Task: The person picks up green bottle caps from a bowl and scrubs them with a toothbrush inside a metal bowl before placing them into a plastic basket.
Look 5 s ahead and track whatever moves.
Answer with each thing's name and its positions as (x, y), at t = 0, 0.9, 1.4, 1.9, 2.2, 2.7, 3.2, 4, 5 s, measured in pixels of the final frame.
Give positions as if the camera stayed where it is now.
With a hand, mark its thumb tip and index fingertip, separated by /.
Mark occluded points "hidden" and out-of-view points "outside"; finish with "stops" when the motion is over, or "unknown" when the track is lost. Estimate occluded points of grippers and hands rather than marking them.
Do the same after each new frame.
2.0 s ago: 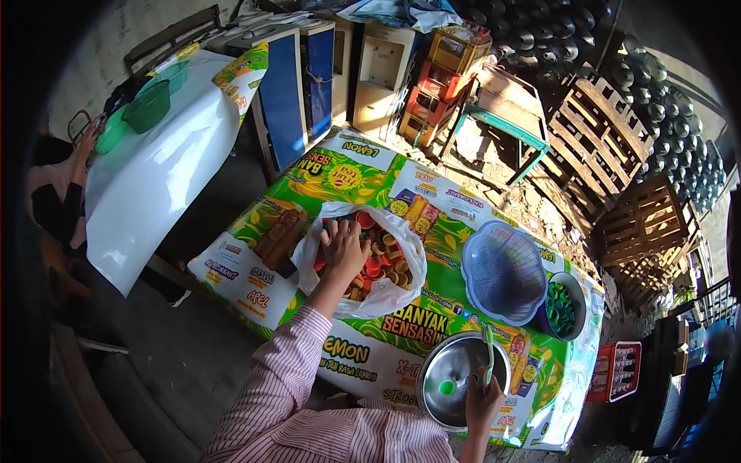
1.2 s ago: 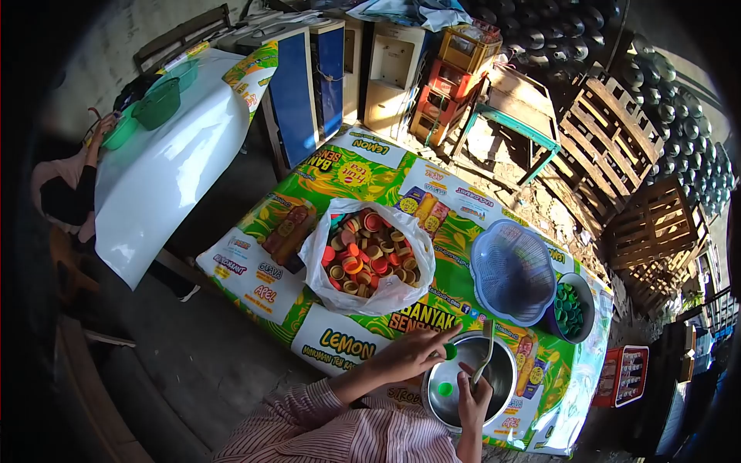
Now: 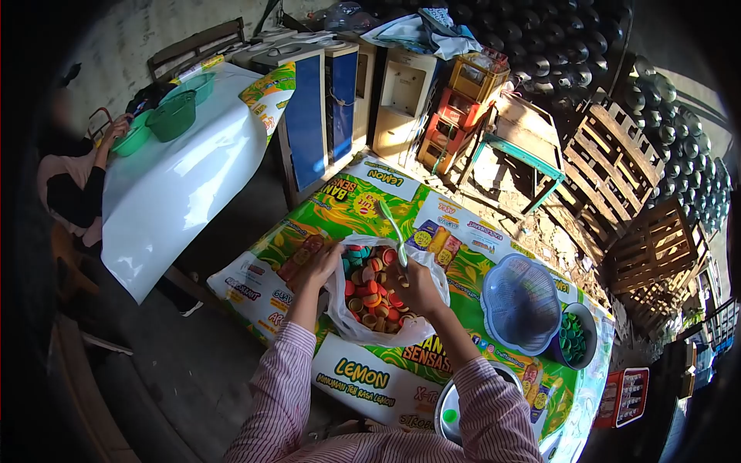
green and white toothbrush: (397, 234) (368, 211) (394, 212) (404, 237) (416, 244) (504, 283) (534, 383) (522, 385) (319, 266)
small bunch of green bottle caps: hidden hidden (378, 258) (389, 285) (394, 299) (411, 317) (476, 395) hidden hidden
left hand: (338, 243)/(341, 241) (346, 245)/(351, 236) (340, 244)/(335, 236) (376, 274)/(394, 268) (388, 287)/(402, 279) (409, 308)/(418, 304) (481, 400)/(480, 392) (485, 397)/(484, 396) (321, 290)/(304, 275)
right hand: (390, 278)/(394, 272) (349, 262)/(368, 244) (366, 268)/(383, 252) (385, 292)/(392, 275) (397, 293)/(402, 283) (459, 324)/(472, 323) (497, 405)/(504, 408) (484, 407)/(485, 402) (351, 297)/(349, 277)

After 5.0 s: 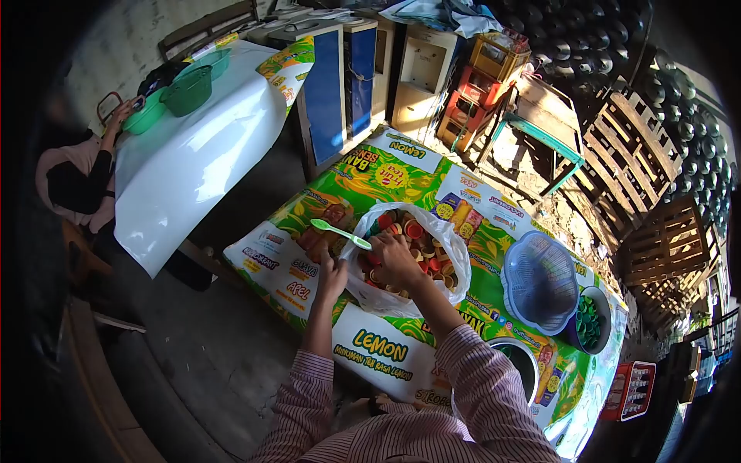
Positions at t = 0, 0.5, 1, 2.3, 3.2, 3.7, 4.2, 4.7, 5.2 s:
green and white toothbrush: (342, 233) (416, 203) (413, 207) (498, 305) (356, 264) (356, 262) (349, 268) (482, 272) (511, 331)
left hand: (343, 259)/(325, 244) (376, 255)/(364, 228) (362, 255)/(365, 244) (381, 298)/(351, 280) (360, 310)/(355, 288) (363, 309)/(355, 291) (359, 312)/(342, 287) (382, 278)/(379, 260) (377, 281)/(371, 246)
right hand: (373, 266)/(372, 244) (393, 263)/(397, 242) (413, 255)/(414, 233) (480, 346)/(488, 345) (379, 300)/(386, 286) (382, 300)/(385, 278) (375, 298)/(378, 279) (453, 315)/(459, 308) (492, 378)/(507, 366)

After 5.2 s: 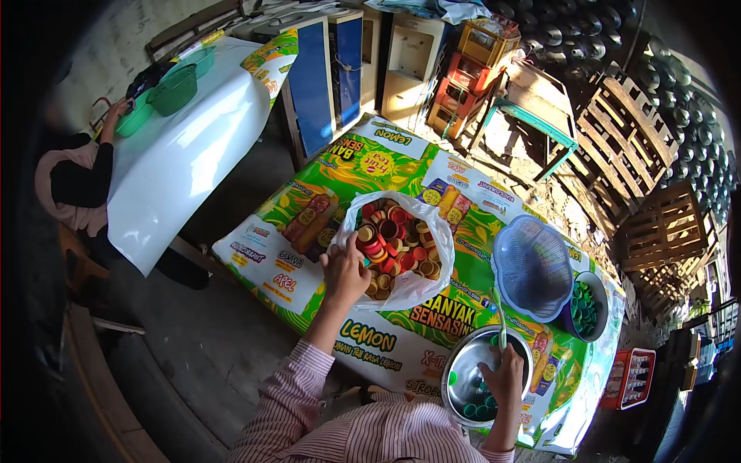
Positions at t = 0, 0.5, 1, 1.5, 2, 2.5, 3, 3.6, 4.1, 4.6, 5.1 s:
green and white toothbrush: (501, 318) (485, 286) (512, 301) (492, 284) (336, 191) (406, 188) (524, 341) (488, 253) (347, 185) (525, 293) (532, 345)
green bottle cap: (366, 263) (393, 275) hidden hidden hidden hidden hidden hidden hidden hidden hidden
green bottle cap: hidden hidden hidden hidden hidden (359, 216) (359, 216) (359, 216) (421, 270) (493, 333) hidden
left hand: (361, 270)/(353, 235) (391, 288)/(367, 243) (428, 324)/(409, 271) (337, 227)/(328, 209) (335, 226)/(331, 212) (342, 220)/(330, 202) (352, 211)/(346, 203) (344, 207)/(347, 208) (345, 210)/(350, 214) (355, 221)/(358, 214) (356, 233)/(356, 222)
right hand: (482, 367)/(498, 356) (435, 322)/(445, 306) (465, 334)/(474, 333) (463, 330)/(473, 313) (353, 232)/(363, 216) (383, 242)/(394, 219) (486, 373)/(500, 359) (450, 294)/(458, 284) (355, 222)/(368, 210) (471, 332)/(489, 319) (499, 378)/(512, 362)

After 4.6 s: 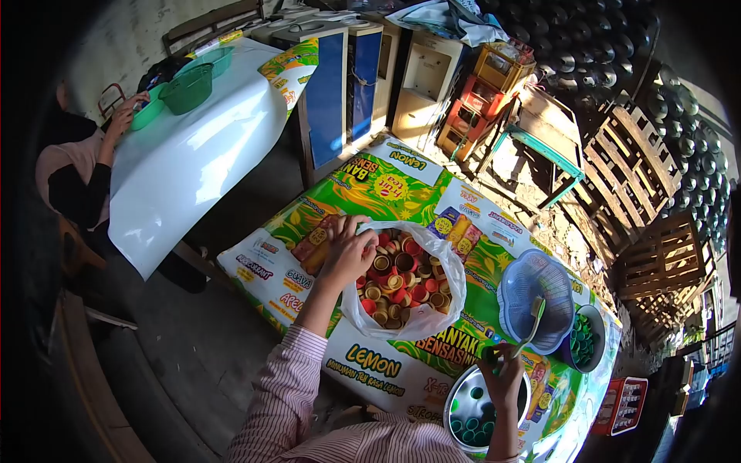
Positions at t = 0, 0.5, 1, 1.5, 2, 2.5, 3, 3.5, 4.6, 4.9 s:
green and white toothbrush: (531, 330) (533, 377) (526, 374) (518, 375) (517, 375) (521, 373) (522, 374) (534, 367) (531, 340) (368, 226)
pair of green bottle caps: hidden hidden hidden hidden hidden (390, 263) (382, 262) (450, 331) hidden hidden
left hand: (371, 250)/(374, 242) (369, 260)/(370, 248) (368, 269)/(366, 248) (367, 260)/(371, 245) (378, 270)/(375, 258) (382, 266)/(383, 239) (388, 272)/(388, 256) (451, 343)/(458, 320) (406, 310)/(381, 285) (361, 249)/(348, 234)
right hand: (478, 364)/(495, 353) (499, 407)/(513, 392) (499, 406)/(514, 386) (495, 404)/(512, 382) (495, 406)/(511, 382) (496, 402)/(514, 379) (497, 403)/(514, 378) (482, 388)/(496, 378) (503, 361)/(505, 360) (390, 270)/(389, 263)

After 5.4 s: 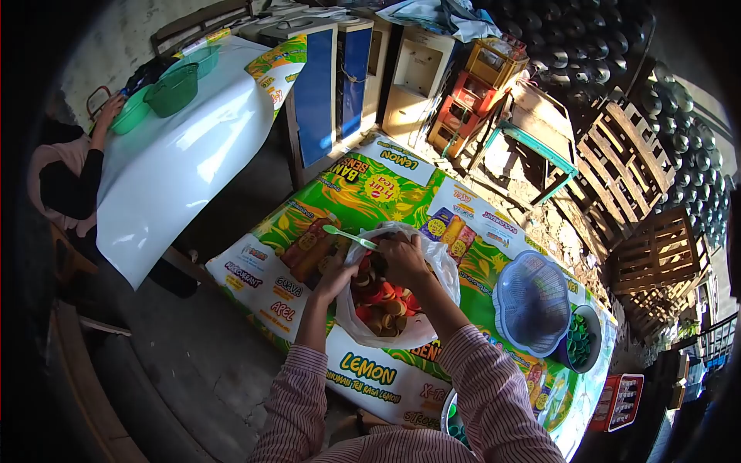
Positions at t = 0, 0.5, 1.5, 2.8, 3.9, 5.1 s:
green and white toothbrush: (351, 237) (360, 229) (353, 230) (546, 355) (566, 401) (556, 423)
round metal bowl: (479, 417) (479, 417) (479, 417) (479, 417) (501, 419) (480, 405)
left hand: (357, 268)/(352, 243) (356, 263)/(343, 238) (374, 271)/(369, 260) (446, 344)/(440, 336) (480, 405)/(486, 390) (488, 429)/(490, 424)
right hand: (384, 270)/(383, 250) (391, 263)/(391, 250) (384, 267)/(384, 251) (510, 390)/(521, 388) (557, 424)/(551, 427) (549, 442)/(550, 443)

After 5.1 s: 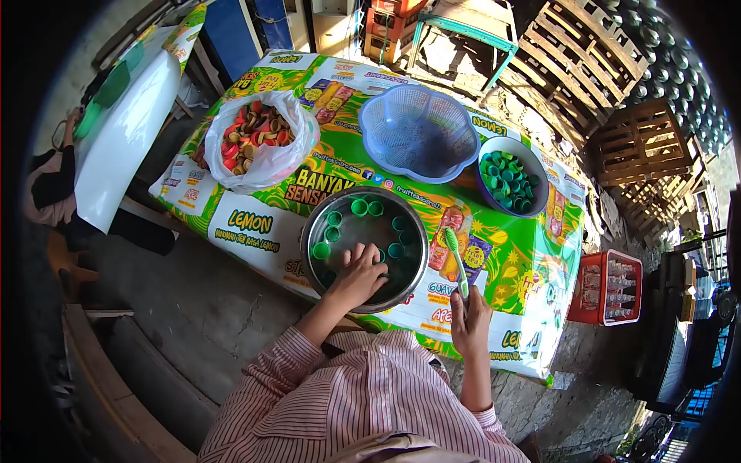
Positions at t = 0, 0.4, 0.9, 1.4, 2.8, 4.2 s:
green and white toothbrush: (459, 263) (437, 256) (387, 247) (375, 242) (383, 245) (378, 256)
green bottle cap: hidden (380, 254) (362, 238) (351, 234) (354, 233) (348, 245)
left hand: (382, 282)/(382, 274) (378, 259)/(375, 252) (347, 241)/(353, 241) (339, 237)/(346, 237) (345, 236)/(352, 228) (353, 256)/(321, 206)
right hand: (454, 293)/(461, 299) (437, 288)/(441, 292) (403, 289)/(402, 260) (393, 284)/(390, 254) (399, 284)/(395, 255) (402, 289)/(396, 261)

